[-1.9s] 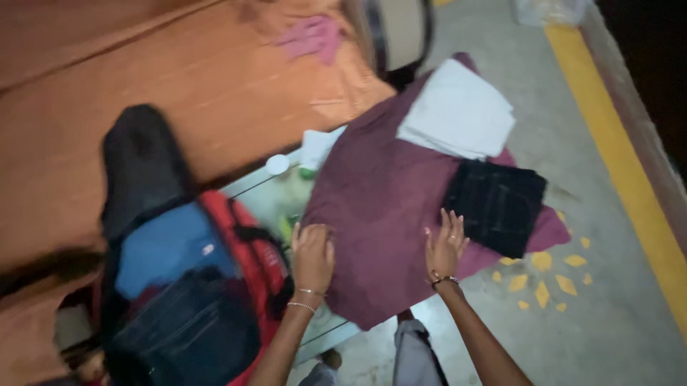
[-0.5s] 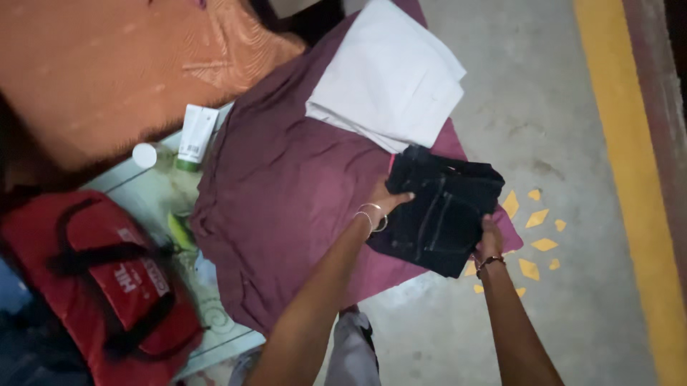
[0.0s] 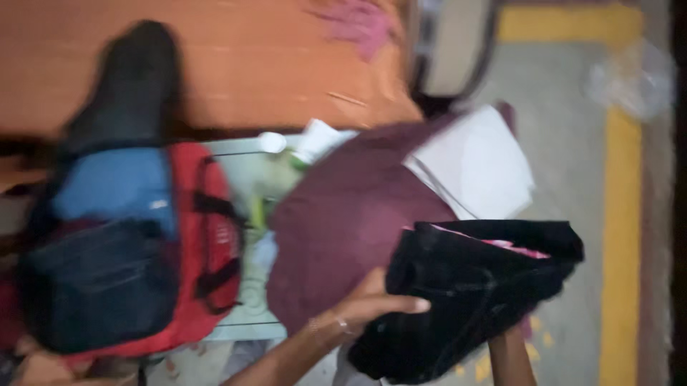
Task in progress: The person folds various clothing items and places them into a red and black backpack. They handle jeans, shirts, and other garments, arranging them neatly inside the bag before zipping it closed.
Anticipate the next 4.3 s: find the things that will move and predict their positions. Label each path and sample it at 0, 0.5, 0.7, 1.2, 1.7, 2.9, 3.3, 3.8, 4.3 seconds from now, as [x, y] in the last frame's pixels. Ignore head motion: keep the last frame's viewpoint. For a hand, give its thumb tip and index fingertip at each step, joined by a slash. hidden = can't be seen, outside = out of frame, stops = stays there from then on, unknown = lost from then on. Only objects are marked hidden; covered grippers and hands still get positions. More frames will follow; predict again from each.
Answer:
folded black jeans: [467, 292] [162, 315] [100, 294] [140, 213] [147, 210] [92, 237] [129, 229] [154, 218] [113, 225]
left hand: [418, 306]/[426, 284] [117, 333]/[138, 316] [88, 332]/[107, 313] [141, 261]/[148, 250] [132, 259]/[144, 252] [45, 216]/[86, 212] [112, 219]/[116, 206] [119, 207]/[134, 201] [82, 201]/[80, 193]
right hand: [501, 256]/[481, 249] [236, 232]/[237, 226] [147, 228]/[166, 206] [168, 182]/[175, 145] [167, 173]/[191, 144] [152, 248]/[161, 220] [161, 217]/[200, 199] [184, 198]/[226, 181] [101, 198]/[98, 160]

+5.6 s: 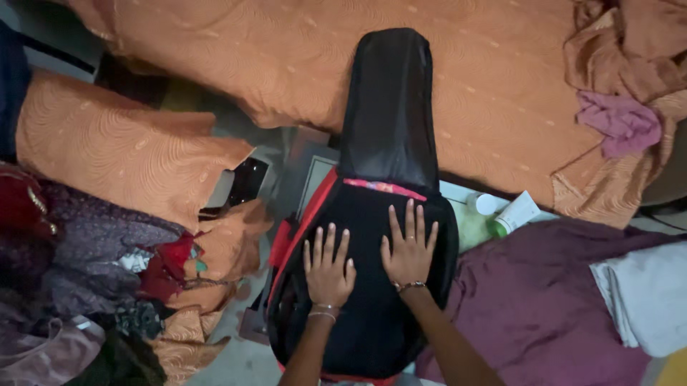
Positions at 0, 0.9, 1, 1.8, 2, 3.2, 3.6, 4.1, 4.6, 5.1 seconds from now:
folded white garment: [646, 300] [646, 300] [646, 300] [646, 300] [646, 300] [650, 303] [652, 314] [632, 304] [633, 313] outside
red and black backpack: [362, 273] [344, 270] stops
left hand: [351, 262]/[345, 232] [274, 269]/[263, 255] [268, 269]/[262, 261] [274, 276]/[271, 261] [294, 265]/[290, 246] [613, 325]/[615, 319] [634, 351]/[638, 339] [600, 311]/[588, 301] [612, 306]/[607, 306] [672, 337]/[658, 322]
right hand: [384, 239]/[393, 208] [295, 296]/[282, 271] [296, 297]/[282, 275] [423, 284]/[431, 257] [495, 299]/[510, 277] [631, 349]/[622, 352] [622, 342]/[618, 347] [624, 353]/[626, 346] [608, 344]/[606, 351] [662, 356]/[682, 351]

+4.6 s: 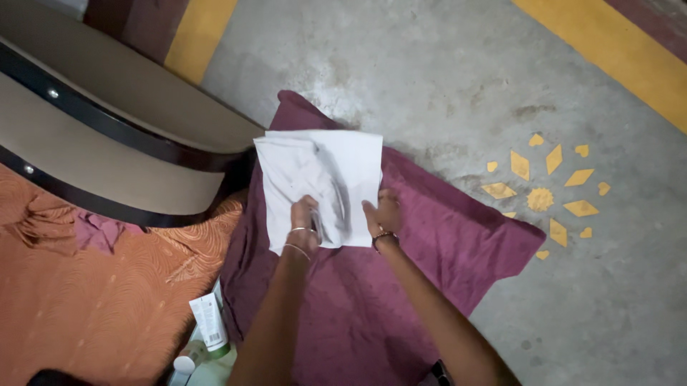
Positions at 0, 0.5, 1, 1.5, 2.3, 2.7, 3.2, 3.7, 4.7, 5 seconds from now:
folded white garment: [320, 188] [308, 185] [259, 195] outside outside outside outside outside outside outside
left hand: [315, 200]/[317, 202] [318, 202]/[313, 194] [243, 215]/[231, 193] outside outside outside outside outside outside outside
right hand: [364, 203]/[379, 197] [334, 226]/[333, 200] [258, 270]/[258, 241] [236, 362]/[239, 360] outside outside outside outside outside outside

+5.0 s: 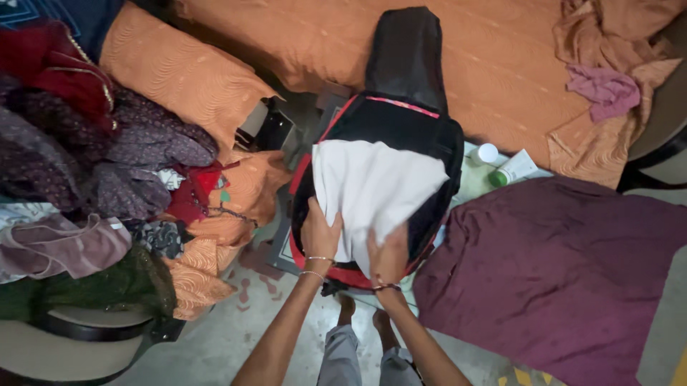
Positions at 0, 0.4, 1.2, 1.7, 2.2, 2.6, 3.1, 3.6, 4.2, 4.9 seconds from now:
folded white garment: [370, 198] [348, 194] [358, 212] [349, 208] [358, 213] [367, 214] [366, 217] [363, 212] [378, 214] [371, 218]
red and black backpack: [376, 193] [376, 193] [376, 193] [376, 193] [371, 196] [375, 194] [374, 201] [372, 193] [384, 198] [363, 216]
left hand: [339, 215]/[316, 204] [335, 217]/[312, 201] [329, 228]/[300, 205] [352, 255]/[365, 245] [377, 258]/[377, 253] [376, 282]/[383, 261] [325, 303]/[329, 287] [309, 295]/[318, 287] [306, 287]/[311, 281] [342, 223]/[339, 197]
right hand: [368, 232]/[398, 221] [356, 243]/[379, 214] [379, 236]/[395, 237] [389, 269]/[392, 260] [392, 282]/[391, 280] [401, 287]/[397, 281] [398, 282]/[391, 273] [401, 275]/[385, 269] [333, 272]/[311, 258] [377, 222]/[377, 190]

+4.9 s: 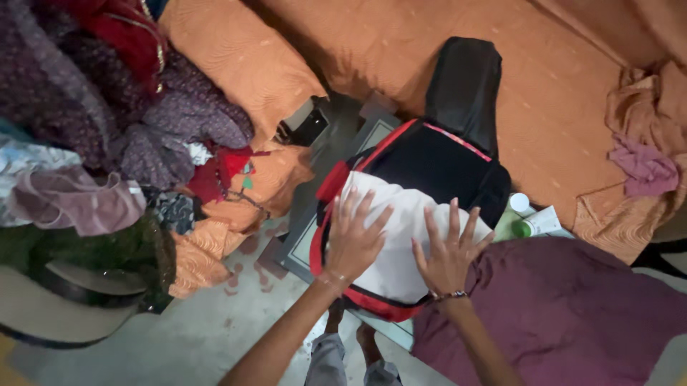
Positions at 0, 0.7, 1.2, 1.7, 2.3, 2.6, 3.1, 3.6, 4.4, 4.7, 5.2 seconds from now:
folded white garment: [406, 236] [402, 237] [365, 244] stops
small bottle with white cap: [517, 204] [517, 204] [517, 204] [517, 204] [517, 204] [517, 204] [517, 204] [517, 204] [517, 204] [514, 223] [526, 233]
red and black backpack: [410, 218] [410, 218] [410, 218] [410, 218] [410, 218] [410, 218] [410, 218] [387, 232] [406, 220] stops
left hand: [383, 236]/[390, 209] [405, 217]/[418, 194] [397, 223]/[409, 197] [397, 302]/[412, 277] [372, 302]/[382, 289] [333, 256]/[346, 249] [360, 235]/[371, 233] [458, 271]/[468, 266] [516, 249]/[522, 246] [510, 231]/[524, 229] [522, 242]/[536, 226]
right hand: [417, 243]/[428, 212] [421, 222]/[438, 197] [433, 249]/[457, 215] outside/[509, 347] outside outside outside/[517, 377] [437, 266]/[465, 262] [471, 283]/[467, 278] [496, 270]/[503, 269] [498, 268]/[497, 254]

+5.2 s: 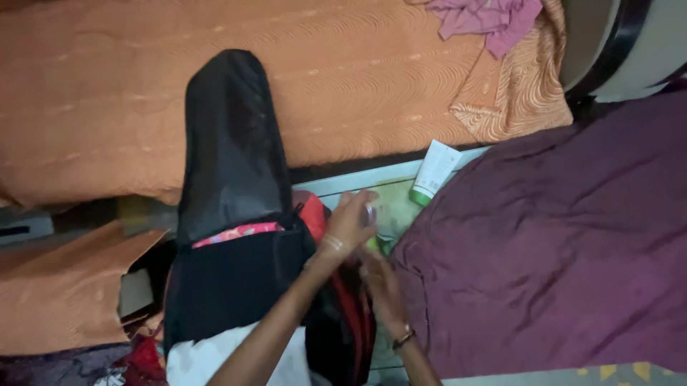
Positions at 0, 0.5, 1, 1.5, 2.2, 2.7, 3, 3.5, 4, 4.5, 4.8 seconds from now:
small bottle with white cap: [365, 214] [328, 254] hidden hidden hidden hidden hidden hidden hidden hidden hidden
white tube with green cap: [435, 172] [435, 172] [435, 172] [435, 172] [438, 167] [360, 275] [308, 325] [327, 313] [341, 303] [338, 314] [338, 314]
red and black backpack: [268, 306] [266, 312] [263, 315] [271, 313] [272, 296] [272, 296] [275, 308] [271, 318] [260, 326] [239, 319] [239, 319]
left hand: [371, 225]/[371, 196] [340, 289]/[342, 279] [342, 260]/[337, 250] [340, 294]/[328, 264] [347, 202]/[353, 179] [333, 253]/[326, 224] [291, 313]/[293, 301] [344, 316]/[344, 310] [351, 341]/[351, 338] [250, 255]/[256, 245] [209, 198]/[205, 188]
right hand: [368, 274]/[368, 250] [350, 305]/[345, 259] [349, 301]/[341, 258] [357, 288]/[356, 261] [408, 186]/[442, 166] [400, 269]/[373, 285] [354, 293]/[363, 282] [355, 309]/[360, 289] [357, 304]/[360, 283] [359, 258]/[363, 244] [328, 199]/[335, 181]

